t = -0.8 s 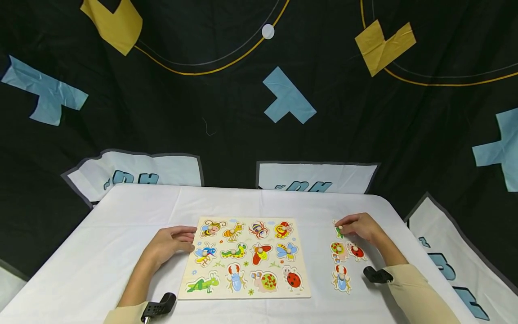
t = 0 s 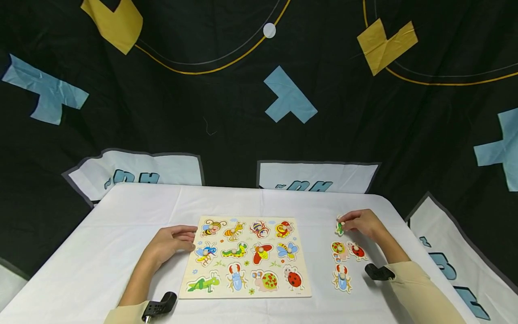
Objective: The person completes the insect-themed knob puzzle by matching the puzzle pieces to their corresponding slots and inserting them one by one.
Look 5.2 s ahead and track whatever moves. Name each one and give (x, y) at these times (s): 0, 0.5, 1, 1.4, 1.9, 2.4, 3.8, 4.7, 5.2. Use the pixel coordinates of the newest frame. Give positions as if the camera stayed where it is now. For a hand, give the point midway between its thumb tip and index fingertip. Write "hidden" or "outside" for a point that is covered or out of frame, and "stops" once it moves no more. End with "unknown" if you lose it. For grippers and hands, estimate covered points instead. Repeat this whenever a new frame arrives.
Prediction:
green grasshopper puzzle piece: (340, 228) (335, 229) (331, 230) (325, 229) (312, 229) (298, 233) (258, 238) (230, 251) (220, 261)
right hand: (333, 224) (330, 226) (326, 226) (319, 226) (306, 227) (294, 231) (254, 239) (228, 251) (218, 261)

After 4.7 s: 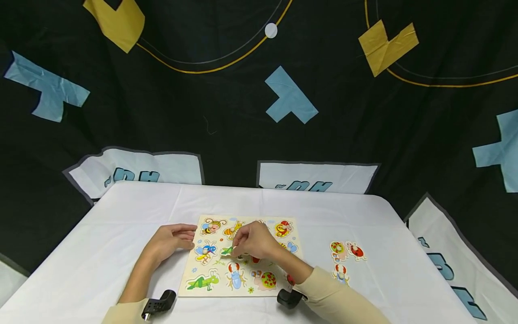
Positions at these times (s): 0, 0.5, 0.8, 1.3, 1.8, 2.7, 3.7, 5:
green grasshopper puzzle piece: (230, 250) (219, 260) (212, 267) (204, 274) (198, 279) (197, 281) (198, 282) (202, 280)
right hand: (227, 250) (217, 259) (210, 266) (201, 271) (197, 276) (195, 279) (197, 279) (248, 250)

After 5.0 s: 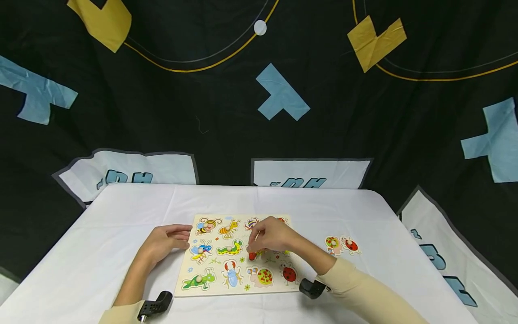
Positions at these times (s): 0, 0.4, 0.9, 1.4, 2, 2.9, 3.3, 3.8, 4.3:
right hand: (244, 248) (262, 243) (287, 242) (307, 245) (323, 256) (329, 268) stops

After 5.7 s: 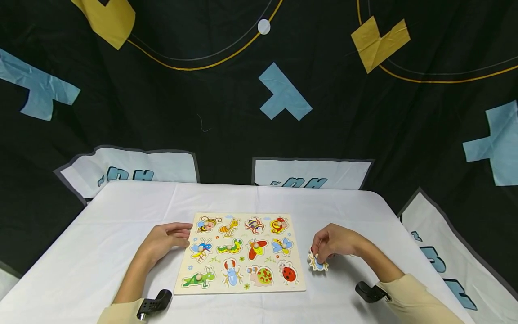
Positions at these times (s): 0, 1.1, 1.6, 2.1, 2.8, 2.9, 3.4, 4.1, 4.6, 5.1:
blue stag beetle puzzle piece: (318, 260) (282, 254) (271, 256) (259, 258) (246, 264) (245, 264) (235, 268) (232, 273) stops
right hand: (310, 257) (275, 250) (264, 252) (253, 254) (238, 259) (237, 260) (230, 263) (227, 269) stops

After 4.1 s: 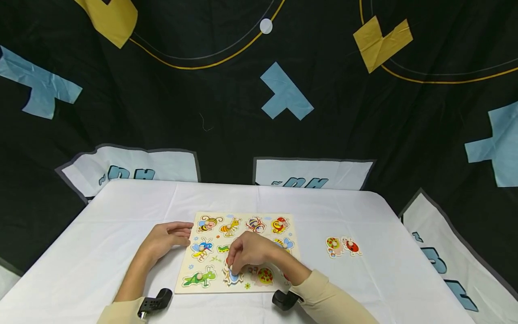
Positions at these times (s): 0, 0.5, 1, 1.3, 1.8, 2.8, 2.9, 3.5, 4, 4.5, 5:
right hand: (227, 268) (226, 271) (226, 271) (226, 271) (226, 271) (235, 264) (237, 263) (257, 255) (274, 249) (287, 242) (300, 240)

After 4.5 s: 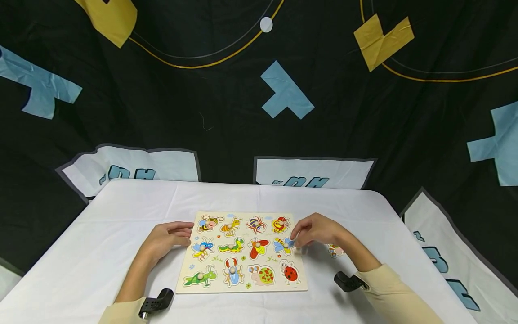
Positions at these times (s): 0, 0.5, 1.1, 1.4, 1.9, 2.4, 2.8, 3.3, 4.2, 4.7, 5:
right hand: (288, 241) (300, 239) (312, 237) (319, 237) (326, 239) (327, 241) stops

